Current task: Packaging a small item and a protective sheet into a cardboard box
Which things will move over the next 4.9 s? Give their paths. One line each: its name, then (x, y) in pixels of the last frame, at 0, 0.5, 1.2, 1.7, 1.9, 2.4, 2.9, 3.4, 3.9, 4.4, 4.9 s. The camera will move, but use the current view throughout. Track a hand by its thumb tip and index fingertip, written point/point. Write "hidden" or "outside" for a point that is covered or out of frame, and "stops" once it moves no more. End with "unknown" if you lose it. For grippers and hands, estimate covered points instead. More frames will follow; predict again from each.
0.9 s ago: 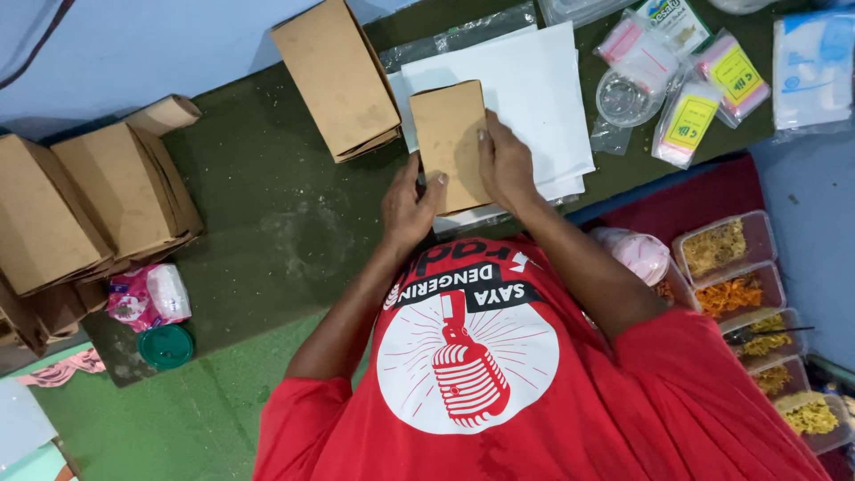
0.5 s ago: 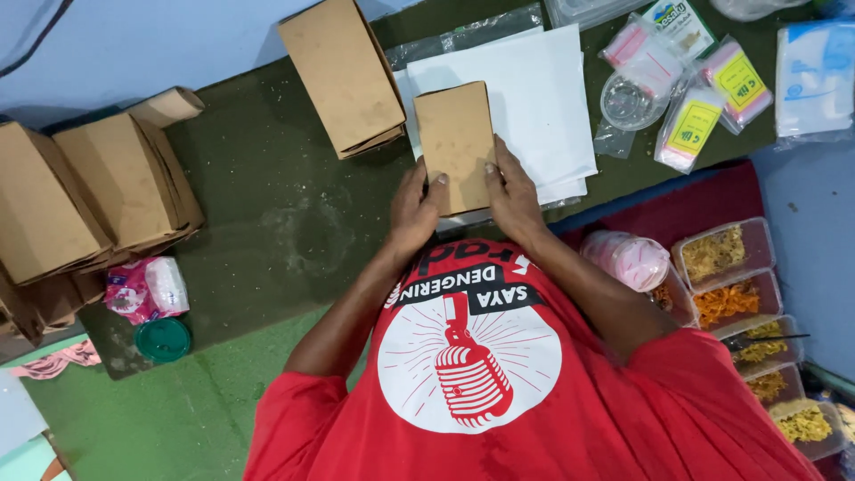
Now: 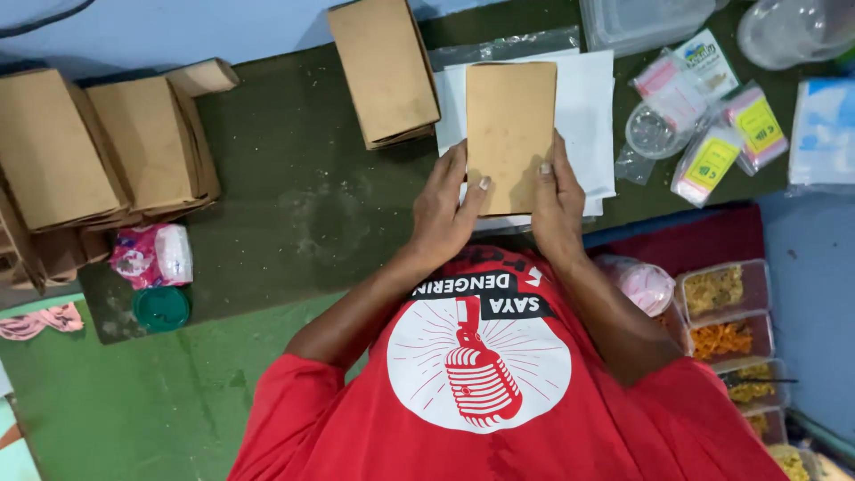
brown cardboard box: (510, 138) (410, 59) (378, 51) (388, 53) (383, 60) (386, 60) (392, 40) stops
left hand: (485, 181)/(466, 140) (392, 119)/(371, 82) (355, 95)/(345, 67) (334, 72)/(344, 53) (337, 73)/(354, 52) (336, 73)/(353, 49) (322, 102)/(329, 92) (394, 207)/(395, 200) (408, 210)/(411, 205) (429, 199)/(429, 196) (512, 213)/(519, 186)
right hand: (545, 163)/(556, 128) (456, 81)/(456, 39) (419, 66)/(421, 31) (428, 27)/(407, 35) (421, 46)/(406, 47) (425, 44)/(403, 45) (475, 70)/(463, 68) (467, 202)/(479, 169) (472, 196)/(471, 193) (489, 214)/(498, 191) (529, 186)/(539, 167)

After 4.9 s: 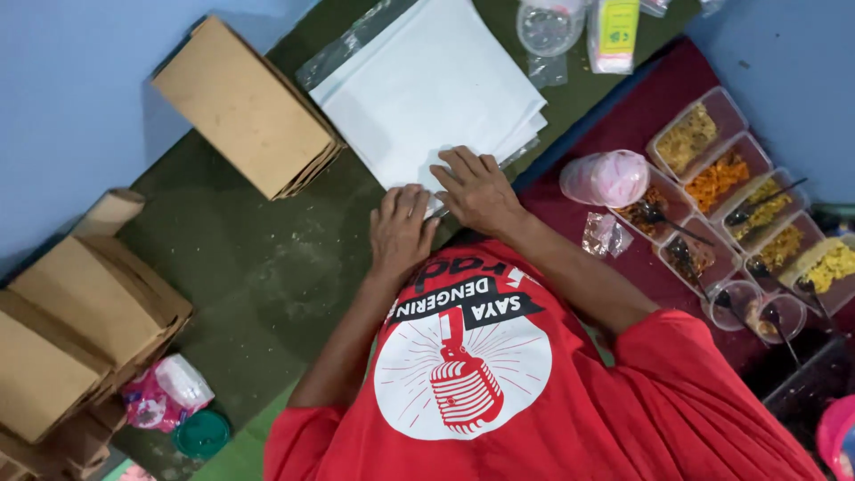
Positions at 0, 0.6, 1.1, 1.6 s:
small round clear plastic cup: (549, 25) (505, 31) (490, 65) (439, 227)
left hand: (437, 220)/(428, 193) (426, 219)/(412, 203) (419, 232)/(398, 208) (438, 242)/(430, 220)
right hand: (434, 192)/(433, 169) (538, 24)/(558, 28) (524, 81)/(521, 83) (476, 215)/(474, 215)

